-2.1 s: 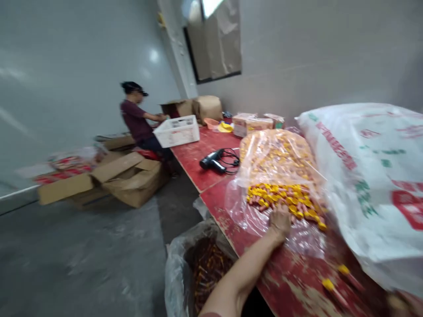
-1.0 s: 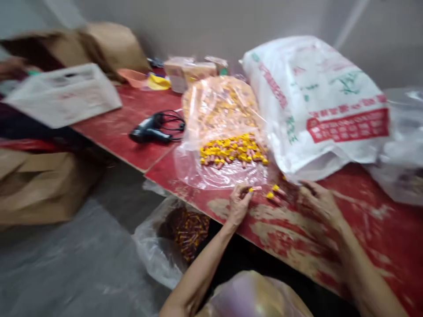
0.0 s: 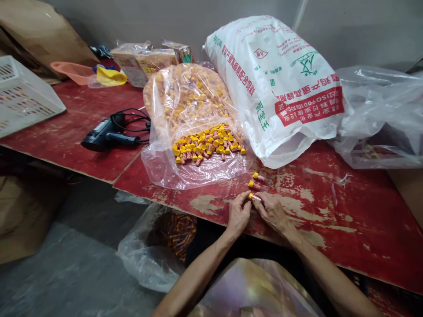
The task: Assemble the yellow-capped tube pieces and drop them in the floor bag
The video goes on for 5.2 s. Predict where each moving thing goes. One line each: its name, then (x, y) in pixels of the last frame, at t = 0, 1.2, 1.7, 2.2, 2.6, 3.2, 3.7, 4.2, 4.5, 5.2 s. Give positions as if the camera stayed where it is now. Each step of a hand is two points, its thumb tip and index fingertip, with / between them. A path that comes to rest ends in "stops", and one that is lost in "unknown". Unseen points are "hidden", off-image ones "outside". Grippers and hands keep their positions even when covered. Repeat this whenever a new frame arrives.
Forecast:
yellow-capped pink tube piece: (254, 197) (252, 193) (252, 193) (252, 193) (252, 193) (252, 193) hidden hidden hidden (231, 199)
yellow-capped pink tube piece: hidden hidden (230, 177) (232, 182) (254, 192) (262, 201) (259, 202) (256, 203) (257, 200) (241, 213)
left hand: (250, 201)/(254, 193) (226, 159)/(226, 158) (232, 174)/(226, 176) (232, 184)/(227, 181) (252, 193)/(245, 189) (257, 205)/(261, 195) (256, 200)/(263, 195) unknown

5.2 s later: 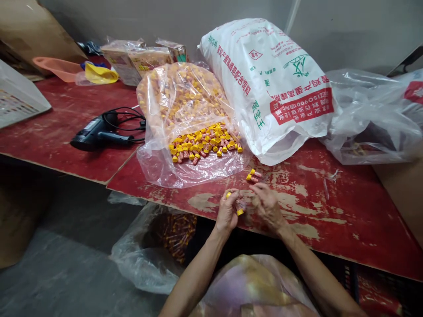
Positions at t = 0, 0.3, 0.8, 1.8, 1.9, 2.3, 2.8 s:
yellow-capped pink tube piece: (256, 173) (256, 173) (256, 173) (256, 186) (257, 190) (251, 189) (242, 187)
yellow-capped pink tube piece: (252, 179) (251, 180) (246, 184) (231, 196) (230, 197) (231, 197) (237, 206)
yellow-capped pink tube piece: (229, 195) (227, 197) (230, 198) (220, 193) (219, 193) (218, 194) (229, 196)
yellow-capped pink tube piece: (239, 209) (236, 207) (239, 209) (229, 205) (229, 205) (229, 205) (234, 213)
left hand: (240, 193)/(237, 191) (234, 197)/(233, 190) (241, 196)/(238, 188) (230, 192)/(227, 185) (230, 191)/(227, 184) (229, 189)/(227, 181) (240, 196)/(235, 190)
right hand: (252, 196)/(246, 186) (254, 183)/(255, 179) (261, 189)/(263, 190) (255, 185)/(260, 188) (256, 189)/(262, 193) (250, 191)/(254, 192) (241, 197)/(240, 191)

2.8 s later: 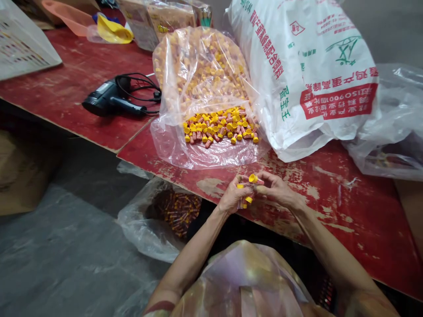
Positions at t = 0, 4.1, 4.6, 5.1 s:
left hand: (254, 189)/(247, 181) (237, 178)/(237, 174) unknown

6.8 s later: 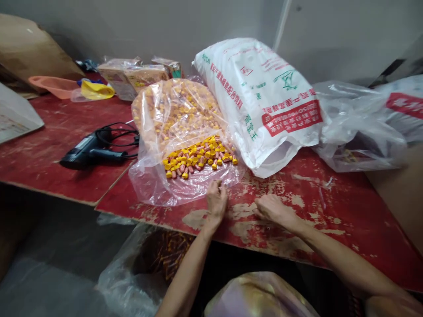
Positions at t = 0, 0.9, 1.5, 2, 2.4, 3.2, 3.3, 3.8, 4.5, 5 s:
yellow-capped pink tube piece: (254, 206) (253, 197) stops
yellow-capped pink tube piece: hidden (225, 195) (231, 199) (257, 218) (255, 229) (250, 212) (249, 208) (251, 203) stops
yellow-capped pink tube piece: hidden hidden hidden hidden hidden hidden hidden (219, 172) (249, 207) (249, 207)
clear plastic tube: hidden hidden (288, 157) (265, 221) (261, 231) hidden hidden hidden hidden hidden
left hand: (223, 185)/(225, 182) (226, 197)/(223, 194) (232, 203)/(229, 197) (256, 222)/(254, 214) (250, 233)/(251, 222) (228, 186)/(229, 184) (224, 171)/(224, 169) (221, 173)/(221, 170) (251, 210)/(246, 205) (248, 210)/(244, 204)
right hand: (256, 207)/(261, 212) (275, 150)/(279, 146) (283, 161)/(282, 155) (266, 226)/(258, 217) (256, 231)/(250, 228) (253, 216)/(253, 214) (254, 213)/(251, 206) (273, 154)/(272, 151) (267, 213)/(259, 205) (269, 213)/(263, 207)

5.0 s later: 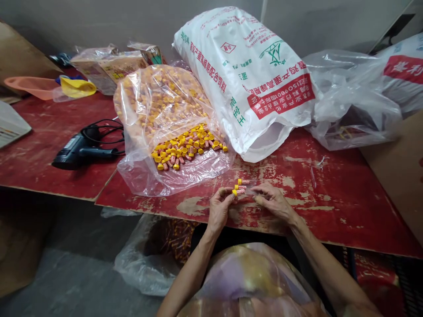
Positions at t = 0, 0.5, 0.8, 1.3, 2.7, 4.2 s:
yellow-capped pink tube piece: (239, 192) (239, 194) (237, 195) (240, 190) (243, 168) (243, 168)
left hand: (235, 194)/(232, 190) (240, 197)/(238, 192) (241, 199)/(242, 194) (245, 201)/(250, 192) (198, 172)/(200, 172) (245, 196)/(250, 187)
right hand: (255, 196)/(251, 191) (254, 196)/(257, 191) (247, 201)/(247, 197) (256, 193)/(257, 195) unknown

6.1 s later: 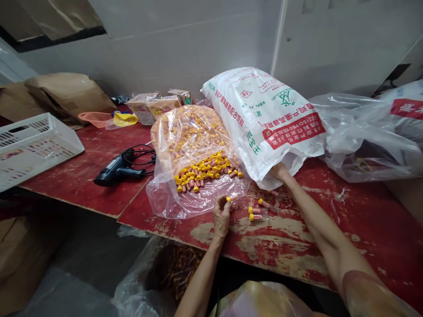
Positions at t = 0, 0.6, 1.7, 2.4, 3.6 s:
yellow-capped pink tube piece: (256, 217) (256, 217) (256, 217) (256, 217) (240, 224)
yellow-capped pink tube piece: (231, 199) (266, 215) (277, 226) (242, 226) (236, 230)
left hand: (229, 201)/(226, 198) (263, 218)/(262, 212) (268, 231)/(270, 235) (247, 225)/(244, 221) (247, 225)/(242, 221)
right hand: (265, 168)/(264, 162) (274, 219)/(275, 212) (278, 225)/(280, 228) (254, 207)/(257, 207) (253, 228)/(250, 217)

